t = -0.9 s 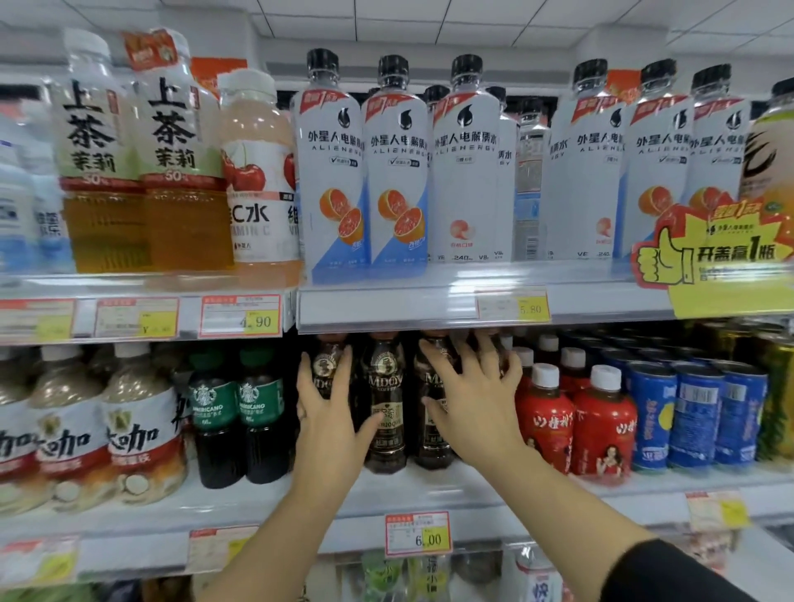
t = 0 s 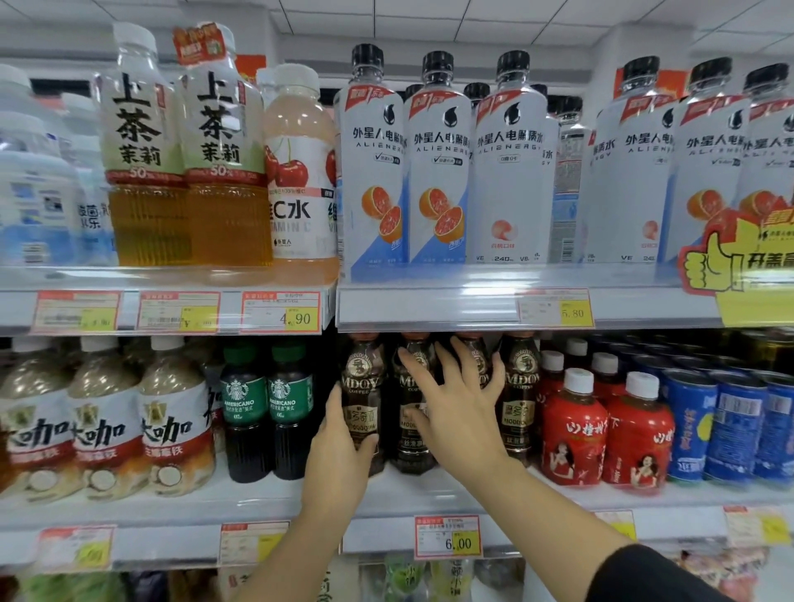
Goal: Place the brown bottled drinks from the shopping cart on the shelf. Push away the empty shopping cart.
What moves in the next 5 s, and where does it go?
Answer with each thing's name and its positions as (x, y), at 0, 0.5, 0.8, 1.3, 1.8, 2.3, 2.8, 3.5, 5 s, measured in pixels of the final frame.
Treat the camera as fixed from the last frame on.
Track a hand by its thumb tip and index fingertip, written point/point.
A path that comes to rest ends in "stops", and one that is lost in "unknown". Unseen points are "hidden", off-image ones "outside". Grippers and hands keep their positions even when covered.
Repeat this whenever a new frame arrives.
left hand: (373, 433)/(338, 376) (383, 431)/(336, 374) (418, 431)/(403, 368) (425, 445)/(422, 360) (464, 443)/(463, 359) (460, 451)/(460, 362) (435, 480)/(435, 434) outside unknown
right hand: (410, 414)/(408, 351) (423, 406)/(426, 349) (501, 432)/(534, 374) (511, 433)/(532, 371) (511, 377)/(539, 334) (506, 375)/(532, 328) (469, 466)/(458, 436) outside unknown

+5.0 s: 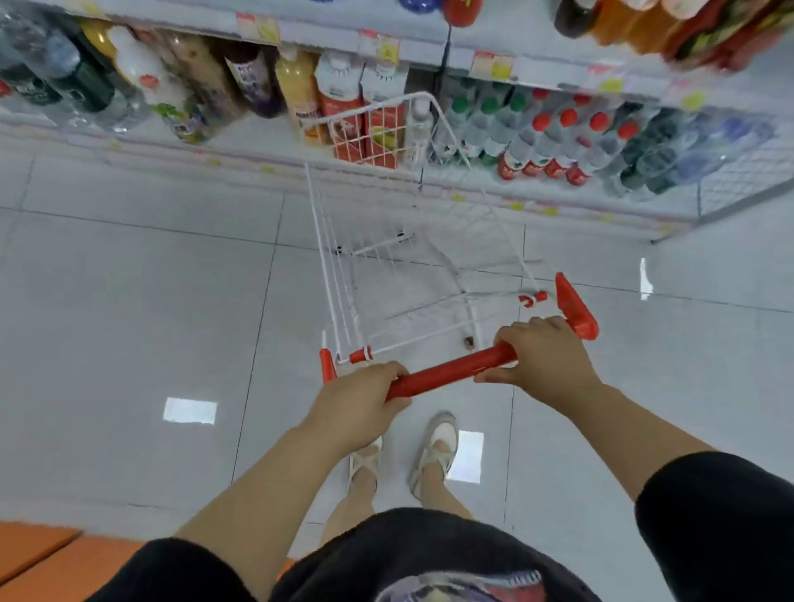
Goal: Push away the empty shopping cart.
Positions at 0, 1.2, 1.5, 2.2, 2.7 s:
white wire shopping cart with red handle: (416, 267) outside outside outside outside
left hand: (414, 388)/(414, 366) outside outside outside outside
right hand: (471, 376)/(499, 351) outside outside outside outside

